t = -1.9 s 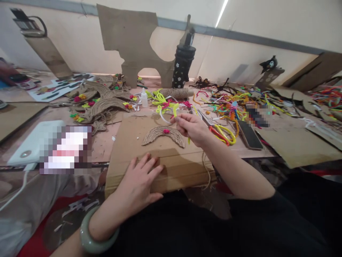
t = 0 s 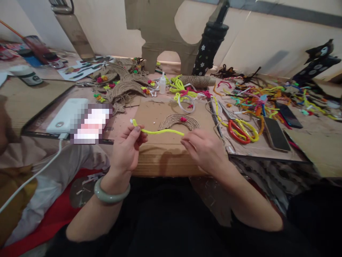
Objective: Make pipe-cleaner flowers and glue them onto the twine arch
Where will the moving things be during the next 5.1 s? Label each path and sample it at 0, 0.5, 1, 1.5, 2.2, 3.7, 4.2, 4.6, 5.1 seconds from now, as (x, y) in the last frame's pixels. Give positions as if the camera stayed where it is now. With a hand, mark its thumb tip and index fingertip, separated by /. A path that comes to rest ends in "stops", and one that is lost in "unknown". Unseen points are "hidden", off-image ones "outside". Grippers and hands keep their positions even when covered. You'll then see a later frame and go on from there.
neon yellow pipe cleaner: (158, 131) (159, 124) (158, 122) (159, 131) (159, 141) (169, 179) (188, 148) (185, 146) (179, 147)
left hand: (145, 127)/(142, 128) (155, 123)/(155, 118) (152, 123)/(155, 123) (158, 131)/(156, 131) (159, 141)/(157, 144) (164, 150)/(159, 154) (162, 152)/(162, 154) (159, 151)/(160, 154) (161, 151)/(161, 150)
right hand: (181, 140)/(180, 141) (166, 127)/(162, 127) (165, 124)/(160, 127) (160, 134)/(158, 137) (166, 144)/(165, 145) (172, 158)/(164, 157) (164, 149)/(166, 153) (170, 143)/(169, 143) (167, 146)/(163, 144)

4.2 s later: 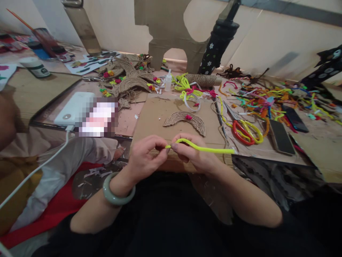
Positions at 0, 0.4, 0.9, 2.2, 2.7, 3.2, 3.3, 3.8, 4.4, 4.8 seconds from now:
neon yellow pipe cleaner: (193, 146) (191, 143) (184, 144) (169, 154) (168, 150) (168, 149) (168, 150) (166, 148) stops
left hand: (167, 148)/(167, 150) (164, 147)/(165, 150) (166, 147)/(166, 146) (175, 157)/(172, 161) (168, 151)/(171, 153) (169, 151)/(169, 155) (170, 152)/(169, 157) (168, 147)/(169, 148) (164, 145)/(168, 146) (163, 143)/(164, 145)
right hand: (170, 145)/(172, 149) (175, 139)/(174, 139) (172, 142)/(169, 140) (173, 155)/(169, 158) (171, 147)/(176, 152) (178, 148)/(170, 150) (177, 150)/(171, 152) (172, 145)/(172, 148) (170, 147)/(169, 148) (171, 148)/(170, 150)

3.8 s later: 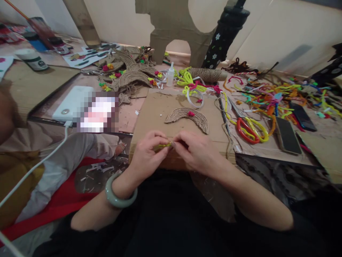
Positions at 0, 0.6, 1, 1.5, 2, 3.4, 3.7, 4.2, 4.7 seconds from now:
neon yellow pipe cleaner: (167, 145) (168, 142) (168, 143) (168, 146) (168, 145) (171, 151) (165, 142) (168, 145) (167, 145)
left hand: (170, 145)/(171, 146) (166, 143)/(170, 144) (165, 140)/(166, 143) (167, 143)/(167, 147) (170, 146)/(169, 149) (166, 151)/(171, 154) (167, 141)/(165, 142) (167, 146)/(166, 146) (166, 147)/(166, 149)
right hand: (174, 142)/(174, 146) (172, 144)/(171, 146) (173, 146)/(172, 148) (172, 147)/(168, 148) (173, 147)/(172, 150) (174, 146)/(176, 151) (168, 149)/(165, 148) (174, 148)/(170, 149) (173, 148)/(170, 151)

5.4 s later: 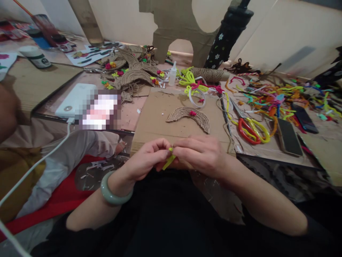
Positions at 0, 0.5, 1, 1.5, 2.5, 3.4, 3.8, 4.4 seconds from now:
neon yellow pipe cleaner: (170, 157) (174, 155) (175, 153) (168, 142) (170, 146) (171, 153) (176, 148) (175, 143)
left hand: (176, 150)/(169, 153) (178, 155)/(172, 156) (170, 153)/(174, 157) (169, 141)/(168, 141) (172, 147)/(169, 149) (175, 153)/(171, 156) (174, 152)/(176, 150) (174, 144)/(175, 140)
right hand: (176, 158)/(174, 155) (181, 161)/(181, 159) (179, 152)/(180, 157) (170, 148)/(168, 146) (176, 149)/(173, 152) (179, 154)/(178, 158) (175, 148)/(178, 151) (178, 140)/(181, 142)

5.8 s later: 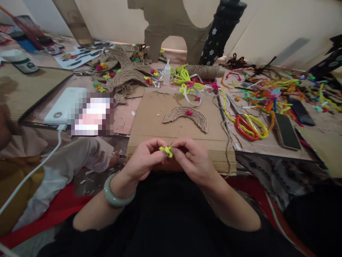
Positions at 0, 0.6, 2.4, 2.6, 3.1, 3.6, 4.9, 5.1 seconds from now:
neon yellow pipe cleaner: (167, 151) (172, 142) (170, 136) (171, 134) (179, 139) (203, 151) (187, 146) (182, 143)
scissors with red and yellow handles: (246, 121) (246, 121) (273, 128) (226, 161) (215, 165) (225, 175) (248, 126) (247, 126)
left hand: (173, 151)/(167, 153) (174, 145)/(171, 142) (174, 136)/(167, 132) (176, 135)/(167, 132) (183, 140)/(175, 138) (206, 151)/(197, 149) (192, 144)/(189, 136) (186, 140)/(183, 138)
right hand: (172, 148)/(169, 150) (177, 146)/(175, 144) (246, 142)/(252, 129) (217, 169)/(223, 150) (206, 179)/(210, 159) (213, 186)/(217, 168) (243, 126)/(252, 120) (239, 124)/(244, 119)

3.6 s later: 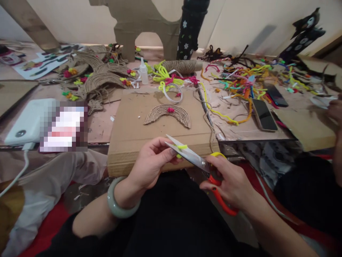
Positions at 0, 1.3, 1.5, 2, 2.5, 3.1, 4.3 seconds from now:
neon yellow pipe cleaner: (180, 149) (165, 146) (160, 144) (154, 139) (180, 107) (186, 111) (186, 111)
scissors with red and yellow handles: (207, 168) (229, 116) (226, 117) stops
left hand: (181, 150)/(175, 148) (168, 144)/(166, 136) (162, 141)/(161, 139) (158, 139)/(155, 140) (147, 147)/(147, 138) (156, 155)/(157, 145) (156, 156)/(159, 145)
right hand: (199, 181)/(202, 162) (225, 117)/(233, 109) (219, 116)/(223, 110) (160, 149)/(156, 150) (182, 108)/(181, 110) (186, 88)/(185, 90) unknown

